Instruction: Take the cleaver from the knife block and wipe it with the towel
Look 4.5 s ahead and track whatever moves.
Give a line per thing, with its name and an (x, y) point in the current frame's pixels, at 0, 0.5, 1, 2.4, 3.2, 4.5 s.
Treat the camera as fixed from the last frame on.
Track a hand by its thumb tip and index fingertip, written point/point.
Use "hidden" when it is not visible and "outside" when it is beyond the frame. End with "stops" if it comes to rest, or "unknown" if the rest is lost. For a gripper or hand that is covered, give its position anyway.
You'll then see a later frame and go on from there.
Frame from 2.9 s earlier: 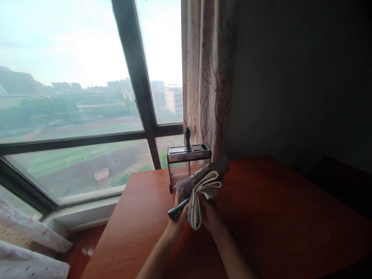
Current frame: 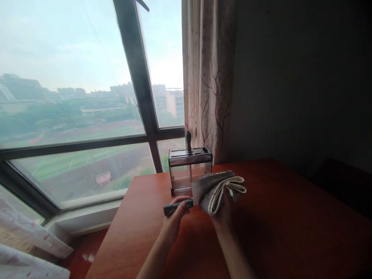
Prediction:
steel cleaver with black handle: (201, 191) (204, 188) (189, 190) (190, 191) (198, 192) (203, 193)
folded grey towel: (221, 192) (201, 196) (226, 188) hidden (226, 193) (229, 192)
left hand: (186, 203)/(188, 199) (189, 203)/(186, 188) (165, 196)/(172, 194) (169, 195)/(174, 194) (176, 199)/(185, 197) (183, 200)/(189, 198)
right hand: (223, 187)/(216, 182) (202, 194)/(204, 186) (227, 184)/(228, 178) unknown

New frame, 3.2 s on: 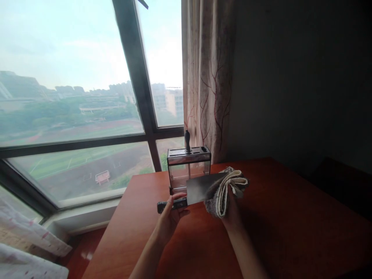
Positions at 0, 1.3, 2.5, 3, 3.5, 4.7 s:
steel cleaver with black handle: (196, 191) (201, 191) (193, 207) (198, 213) (189, 208) (186, 208)
folded grey towel: (224, 191) (227, 191) (229, 211) (206, 204) (219, 212) (218, 216)
left hand: (174, 198)/(184, 195) (181, 199)/(187, 197) (170, 193)/(176, 201) (175, 195)/(180, 203) (166, 192)/(172, 200) (162, 191)/(167, 199)
right hand: (228, 186)/(224, 182) (228, 186)/(225, 182) (229, 217)/(216, 200) (204, 213)/(195, 199) (217, 220)/(207, 208) (217, 226)/(207, 212)

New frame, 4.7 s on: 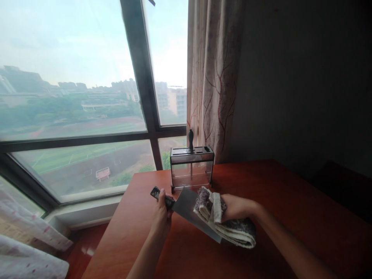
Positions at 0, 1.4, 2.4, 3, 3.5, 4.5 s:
steel cleaver with black handle: (188, 207) (186, 204) (186, 196) (191, 190) (198, 189) (196, 190)
folded grey towel: (221, 216) (218, 211) hidden (219, 202) (216, 201) (236, 189)
left hand: (165, 190)/(170, 198) (160, 191)/(166, 198) (161, 194)/(168, 200) (167, 195)/(173, 197) (176, 197)/(182, 197) (171, 194)/(178, 196)
right hand: (220, 227)/(209, 211) (213, 214)/(209, 198) unknown

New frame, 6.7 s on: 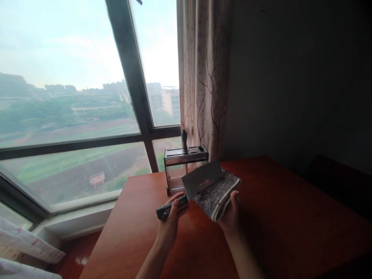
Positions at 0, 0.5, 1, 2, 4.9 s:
folded grey towel: (218, 194) (218, 194) (218, 194) (217, 198) (192, 200)
right hand: (235, 189)/(220, 180) (224, 193)/(222, 182) (221, 194)/(218, 184) (223, 197)/(215, 187) (194, 219)/(186, 193)

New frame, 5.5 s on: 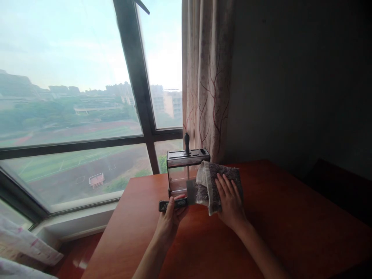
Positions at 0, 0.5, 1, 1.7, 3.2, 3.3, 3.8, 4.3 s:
steel cleaver with black handle: (197, 192) (199, 189) (198, 188) (201, 192) hidden (200, 202) (197, 201) (191, 185)
folded grey towel: (217, 186) (237, 192) (221, 195) (211, 200) (197, 194) (200, 193) (234, 189) (223, 201)
right hand: (219, 201)/(215, 180) (241, 193)/(235, 186) (233, 193)/(219, 182) (227, 195)/(207, 188) (200, 212)/(193, 186) (203, 206)/(197, 183) (235, 189)/(228, 188) (233, 196)/(223, 193)

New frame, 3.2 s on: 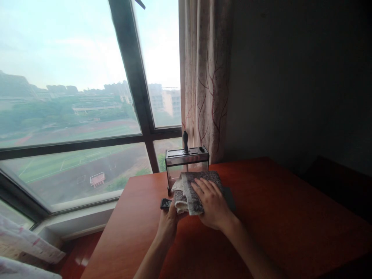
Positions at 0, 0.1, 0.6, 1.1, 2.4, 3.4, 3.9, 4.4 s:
steel cleaver with black handle: hidden (199, 201) (196, 200) (189, 184) (196, 184) (190, 182) (190, 179) (189, 178)
folded grey towel: (195, 193) (199, 192) (233, 187) (221, 199) (217, 200) (215, 198) (214, 195) (213, 195)
right hand: (198, 210)/(191, 185) (202, 204)/(195, 182) (234, 188)/(227, 187) (231, 194)/(222, 191) (226, 196)/(218, 187) (220, 202)/(219, 193) (223, 211)/(218, 194) (222, 205)/(218, 195)

